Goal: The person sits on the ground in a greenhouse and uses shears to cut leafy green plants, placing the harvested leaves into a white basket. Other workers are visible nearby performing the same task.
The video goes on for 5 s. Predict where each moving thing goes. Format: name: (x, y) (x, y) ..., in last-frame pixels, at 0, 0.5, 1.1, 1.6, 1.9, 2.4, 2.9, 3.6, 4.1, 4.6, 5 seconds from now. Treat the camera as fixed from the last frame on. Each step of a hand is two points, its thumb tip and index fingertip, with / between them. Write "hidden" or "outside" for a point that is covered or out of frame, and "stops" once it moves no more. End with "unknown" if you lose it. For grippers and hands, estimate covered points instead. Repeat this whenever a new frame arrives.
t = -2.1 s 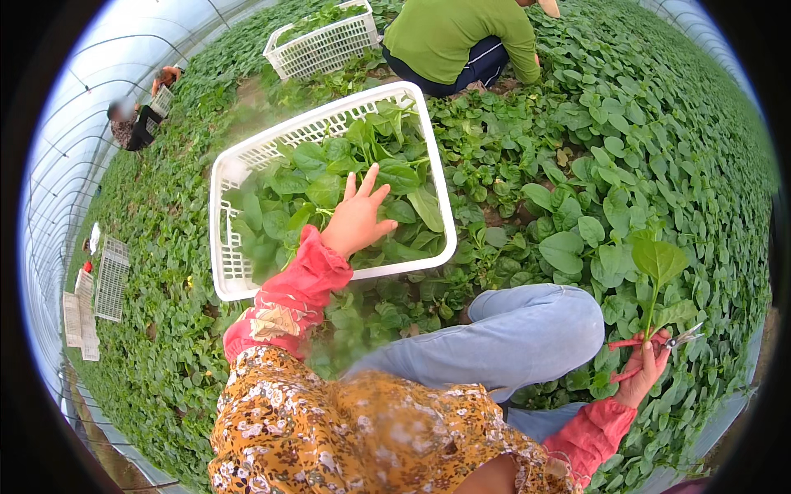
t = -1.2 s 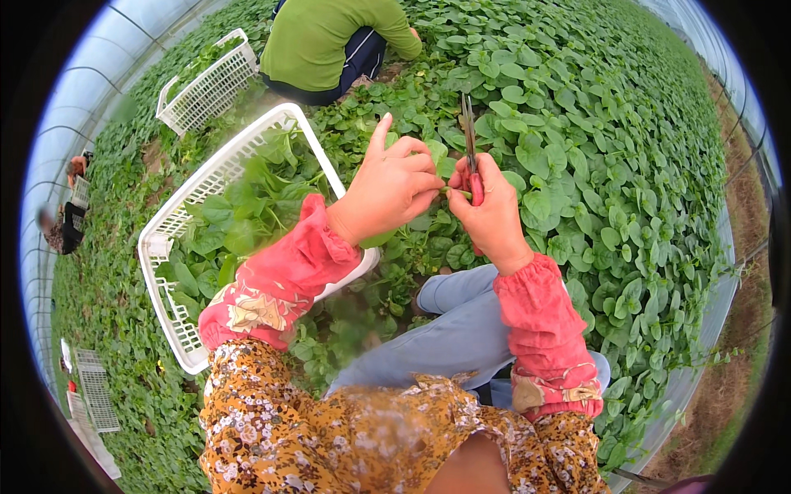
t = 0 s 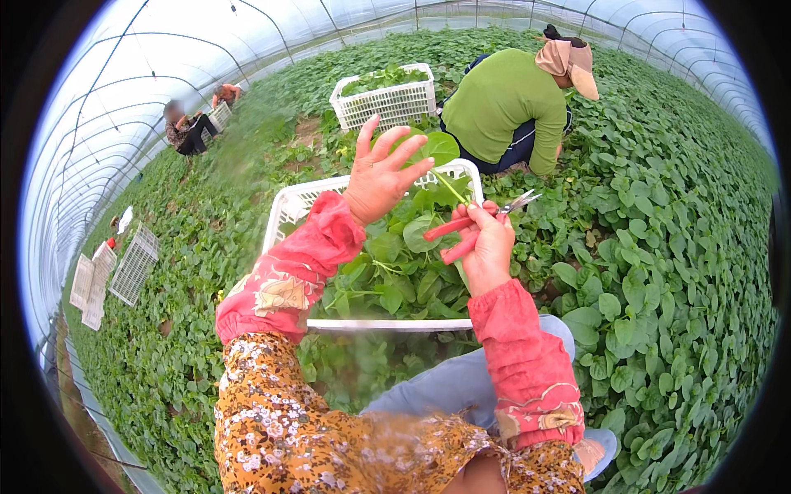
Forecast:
red-handled shears: (487, 217) (502, 223) (495, 234) (456, 242) (489, 229) (502, 232) (503, 236) (492, 242) (531, 238) (558, 247) (593, 250)
leafy sprig with thick stem: (450, 186) (462, 175) (443, 217) (415, 242) (431, 215) (434, 229) (448, 208) (434, 223) (478, 200) (511, 202) (549, 198)
left hand: (409, 171)/(424, 160) (396, 138)/(407, 118) (426, 218)/(423, 214) (399, 242)/(395, 244) (344, 228)/(338, 217) (404, 229)/(405, 225) (378, 223)/(378, 202) (373, 232)/(370, 227) (432, 270)/(419, 228) (416, 269)/(404, 237) (447, 212)/(433, 185)
right hand: (472, 206)/(486, 204) (491, 207)/(503, 207) (471, 229)/(484, 220) (435, 252)/(444, 239) (464, 235)/(476, 223) (473, 239)/(482, 225) (485, 230)/(495, 219) (464, 245)/(476, 231) (511, 232)/(524, 218) (539, 238)/(553, 225) (577, 239)/(592, 226)

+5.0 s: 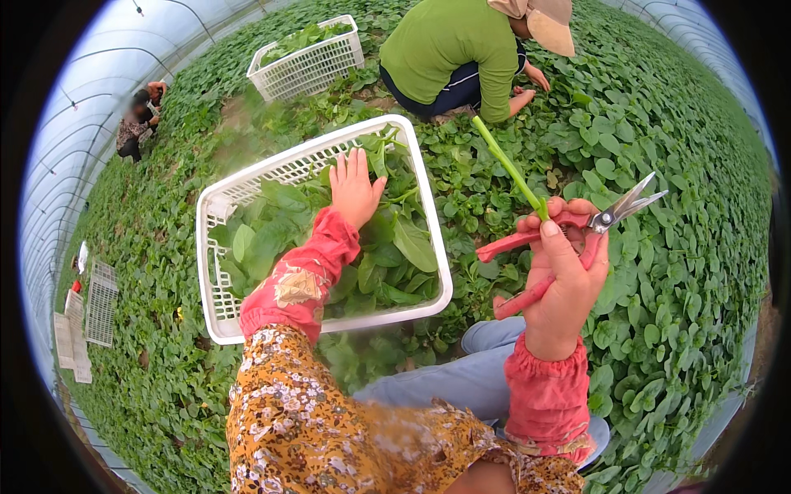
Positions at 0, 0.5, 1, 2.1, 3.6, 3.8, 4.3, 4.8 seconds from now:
red-handled shears: (576, 236) (588, 238) (570, 233) (515, 212) (429, 243) (431, 242) (474, 229) (532, 231)
leafy sprig with thick stem: (509, 167) (529, 176) (504, 184) (444, 188) (417, 289) (418, 302) (428, 270) (453, 268)
green sprig with oval leaves: hidden hidden hidden (319, 184) (395, 287) (402, 297) (434, 244) (478, 243)
left hand: (383, 179)/(361, 151) (399, 168)/(380, 150) (393, 146)/(392, 143) (298, 183)/(299, 183) (405, 271)/(411, 225) (409, 281)/(410, 220) (419, 230)/(413, 176) (401, 205)/(394, 173)
right hand: (554, 224)/(572, 202) (567, 228)/(585, 208) (542, 229)/(559, 209) (487, 211)/(498, 193) (425, 263)/(429, 247) (423, 263)/(428, 243) (446, 237)/(459, 220) (491, 233)/(507, 220)

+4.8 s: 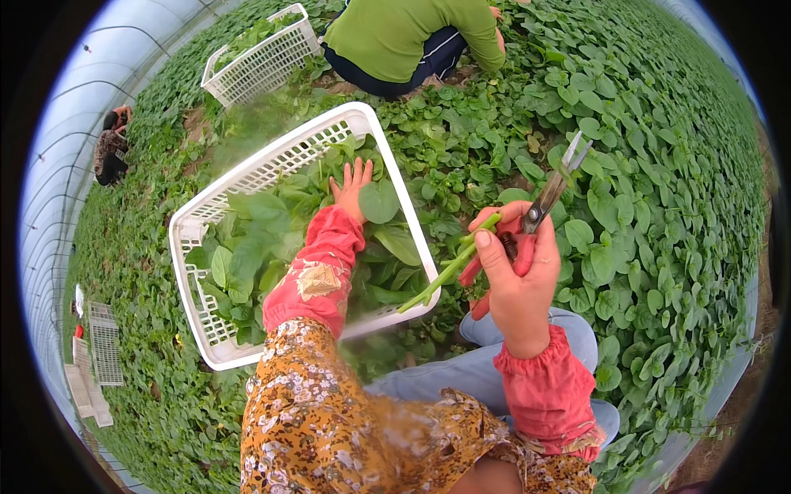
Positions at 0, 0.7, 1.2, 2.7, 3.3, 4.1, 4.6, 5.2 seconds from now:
red-handled shears: (528, 226) (660, 349) (647, 445) (585, 341) (550, 370) (590, 332) (643, 414) (603, 379)
leafy sprig with thick stem: (440, 279) (627, 329) hidden hidden hidden hidden hidden hidden
green sprig with oval leaves: (466, 247) (645, 333) hidden hidden hidden hidden hidden hidden
small bunch of green leaves: hidden hidden hidden (565, 270) (526, 316) (569, 316) (569, 308) hidden
left hand: (379, 194)/(367, 161) (340, 153)/(338, 135) (492, 147)/(492, 133) (585, 247)/(586, 251) (538, 309)/(544, 309) (581, 311)/(577, 312) (581, 306)/(580, 298) (351, 207)/(376, 163)
right hand: (480, 233)/(498, 216) (660, 342)/(663, 336) (661, 439)/(654, 437) (586, 331)/(579, 340) (550, 351)/(543, 363) (579, 330)/(584, 328) (642, 420)/(650, 413) (599, 376)/(596, 375)

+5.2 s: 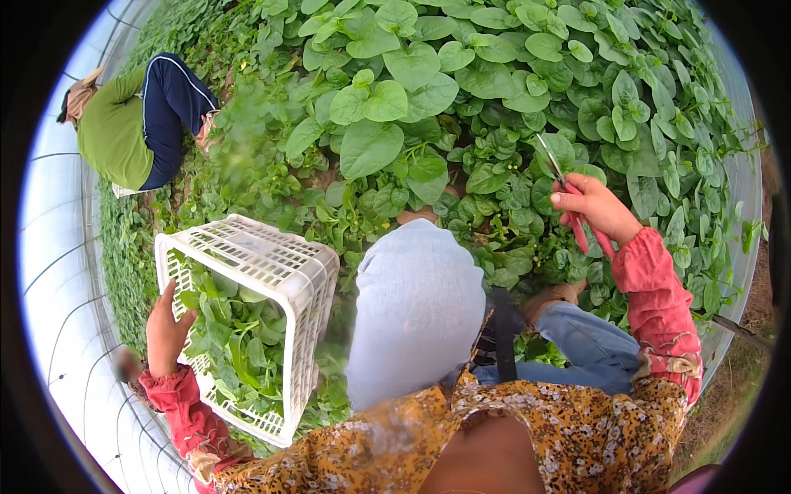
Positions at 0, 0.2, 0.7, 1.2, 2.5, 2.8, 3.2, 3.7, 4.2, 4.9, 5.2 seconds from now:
red-handled shears: (571, 195) (523, 197) (459, 182) (470, 142) (466, 153) (454, 143) (458, 154) (455, 157) (459, 159) (430, 167) (440, 150)
bunch of broad-leaved shoots: hidden hidden (363, 125) (406, 138) (412, 128) (411, 123) (366, 153) (207, 236) hidden hidden hidden
left hand: (198, 309)/(182, 272) (361, 203)/(361, 192) (407, 159)/(406, 150) (425, 161)/(430, 147) (422, 128)/(421, 99) (412, 123)/(412, 109) (361, 163)/(363, 146) (196, 236)/(185, 226) (289, 212)/(286, 209) (347, 142)/(350, 135) (324, 146)/(323, 140)
right hand: (559, 199)/(560, 196) (505, 193)/(504, 196) (444, 167)/(449, 185) (454, 136)/(461, 145) (447, 131)/(452, 143) (438, 120)/(440, 134) (445, 150)/(454, 163) (436, 150)/(443, 160) (441, 146)/(446, 157) (416, 145)/(420, 162) (422, 148)/(423, 147)

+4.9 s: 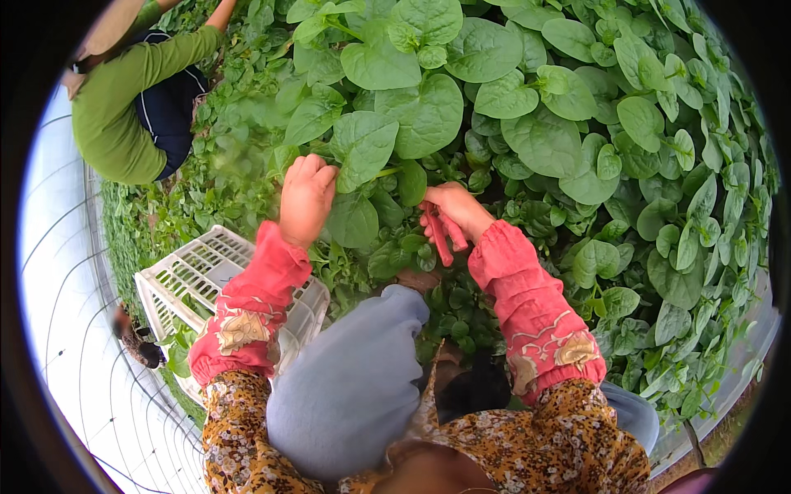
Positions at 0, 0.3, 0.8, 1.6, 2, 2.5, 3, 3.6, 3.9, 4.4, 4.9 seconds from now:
red-handled shears: (434, 220) (448, 221) (341, 358) outside (187, 484) (456, 238) (423, 235) (417, 225) (415, 228) (401, 207) (408, 213)
long leafy shoot: (365, 170) (353, 199) (272, 279) (210, 415) hidden hidden hidden hidden hidden hidden hidden
handful of leafy greens: hidden hidden hidden hidden hidden hidden (324, 179) (297, 202) (359, 185) (345, 159) (300, 179)
left hand: (331, 181)/(333, 174) (291, 215)/(290, 208) (239, 332)/(228, 318) (184, 445)/(178, 435) (144, 338)/(131, 334) (371, 189)/(345, 198) (342, 183)/(342, 182) (298, 202)/(297, 191) (354, 192)/(334, 146) (345, 166)/(341, 157) (299, 179)/(296, 172)
right hand: (420, 191)/(423, 209) (425, 219)/(427, 210) (283, 359)/(296, 298) (183, 477)/(164, 470) (180, 461)/(161, 416) (441, 213)/(442, 230) (394, 212)/(409, 226) (400, 209)/(411, 226) (402, 199)/(406, 224) (398, 175)/(383, 203) (393, 189)/(398, 212)

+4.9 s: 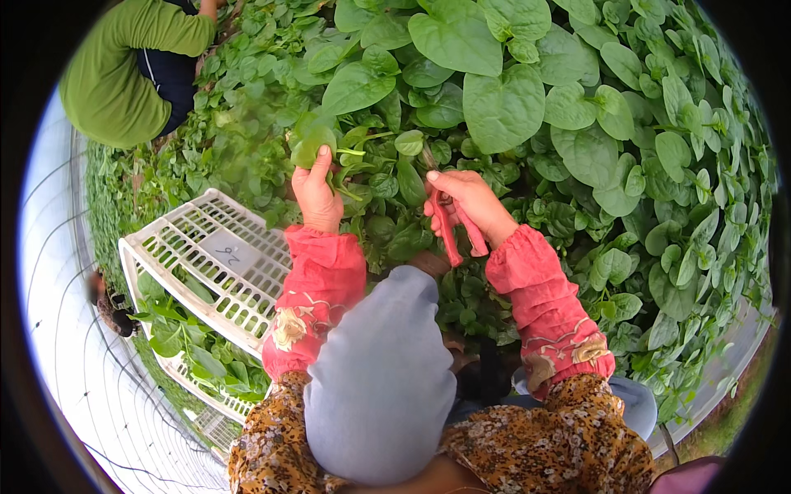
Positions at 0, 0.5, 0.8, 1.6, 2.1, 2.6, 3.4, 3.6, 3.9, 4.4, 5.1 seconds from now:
red-handled shears: (442, 198) (425, 182) (436, 179) (444, 214) (432, 195) (382, 193) (430, 207) (490, 296) outside (200, 419) (403, 473)
handful of leafy greens: (324, 146) (332, 150) (337, 155) (379, 191) (320, 186) (345, 159) (330, 196) (263, 229) (184, 300) (178, 283) (178, 283)
small thin-stemmed sprig: hidden hidden hidden hidden hidden hidden (324, 234) (275, 236) (215, 335) (192, 400) (279, 377)
left hand: (324, 146)/(319, 138) (351, 149)/(330, 136) (335, 149)/(332, 143) (381, 183)/(369, 159) (298, 163)/(304, 144) (326, 119)/(348, 117) (222, 230)/(256, 170) (145, 313)/(155, 253) (184, 385)/(140, 359) (202, 408)/(182, 405) (235, 289)/(201, 275)
right hand: (431, 171)/(431, 195) (410, 148)/(412, 176) (419, 154)/(423, 174) (420, 191)/(433, 212) (421, 171)/(420, 198) (373, 156)/(369, 182) (365, 243)/(383, 187) (402, 295)/(441, 234) (278, 428)/(260, 409) (199, 411)/(185, 389) (319, 424)/(320, 393)

